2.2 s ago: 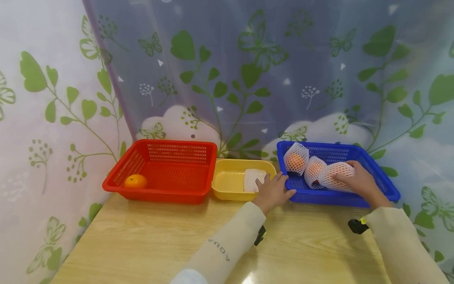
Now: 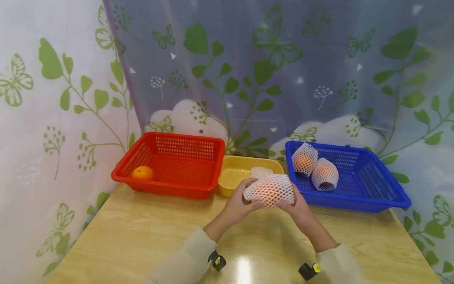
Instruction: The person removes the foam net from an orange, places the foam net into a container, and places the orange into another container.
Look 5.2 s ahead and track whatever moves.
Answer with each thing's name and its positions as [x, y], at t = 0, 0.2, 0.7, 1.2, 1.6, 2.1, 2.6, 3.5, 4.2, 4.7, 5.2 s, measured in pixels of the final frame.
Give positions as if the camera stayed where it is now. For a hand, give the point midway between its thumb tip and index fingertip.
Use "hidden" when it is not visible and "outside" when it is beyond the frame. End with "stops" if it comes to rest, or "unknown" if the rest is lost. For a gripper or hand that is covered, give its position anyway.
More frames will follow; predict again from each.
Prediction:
orange: [269, 192] [268, 195] [267, 202] [263, 216] [256, 228] [251, 231] [250, 230] [251, 234] [251, 234] [253, 236] [253, 237]
white foam net: [270, 191] [268, 194] [267, 200] [263, 215] [256, 226] [251, 230] [250, 228] [252, 232] stops
left hand: [260, 188] [259, 190] [257, 197] [252, 209] [252, 218] [247, 222] [249, 216] [252, 216] [251, 215] [253, 218] [253, 219]
right hand: [277, 187] [274, 191] [271, 197] [266, 204] [260, 211] [254, 219] stops

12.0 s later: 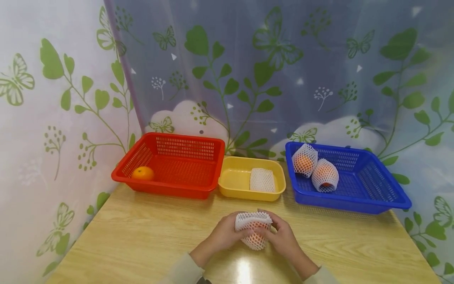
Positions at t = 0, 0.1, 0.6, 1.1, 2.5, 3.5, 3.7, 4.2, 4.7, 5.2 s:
white foam net: [253, 229] [253, 228] [253, 225] [254, 222] [251, 218] [254, 217] [253, 216] [248, 215] [252, 215] [260, 213]

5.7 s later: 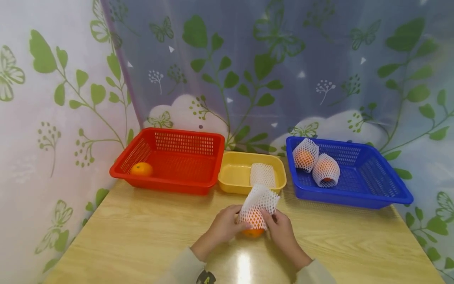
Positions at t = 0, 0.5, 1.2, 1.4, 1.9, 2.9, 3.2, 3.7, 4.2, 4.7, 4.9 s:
white foam net: [258, 207] [258, 205] [254, 206] [255, 207] [258, 207] [257, 204] [255, 205] [260, 205] [262, 201] [265, 201] [266, 201]
left hand: [249, 212] [247, 211] [250, 210] [251, 212] [251, 214] [247, 211] [251, 211] [253, 213] [249, 210] [256, 212] [260, 212]
right hand: [260, 206] [257, 208] [253, 213] [255, 212] [259, 209] [256, 213] [256, 212] [257, 207] stops

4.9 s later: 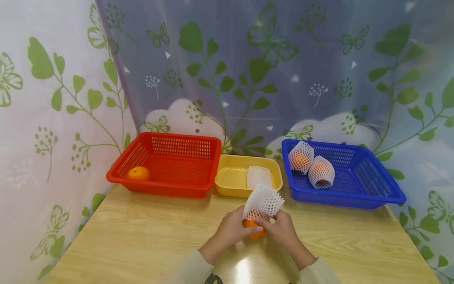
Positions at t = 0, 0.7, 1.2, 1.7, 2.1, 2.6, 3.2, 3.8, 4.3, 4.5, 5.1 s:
orange: [255, 226] [254, 226] [254, 227] [254, 227] [253, 226] [253, 226] [253, 226] [253, 227] [248, 229] [248, 230] [241, 233]
white foam net: [262, 203] [260, 194] [262, 182] [258, 166] [255, 166] [256, 171] [256, 173] [256, 174] [262, 171] stops
left hand: [257, 214] [256, 218] [253, 218] [254, 219] [253, 219] [252, 218] [252, 219] [251, 220] [251, 222] [249, 224] [244, 225]
right hand: [256, 210] [260, 194] [267, 185] [263, 168] [261, 165] [263, 167] [264, 168] [258, 168] [235, 167] [228, 172] [222, 178]

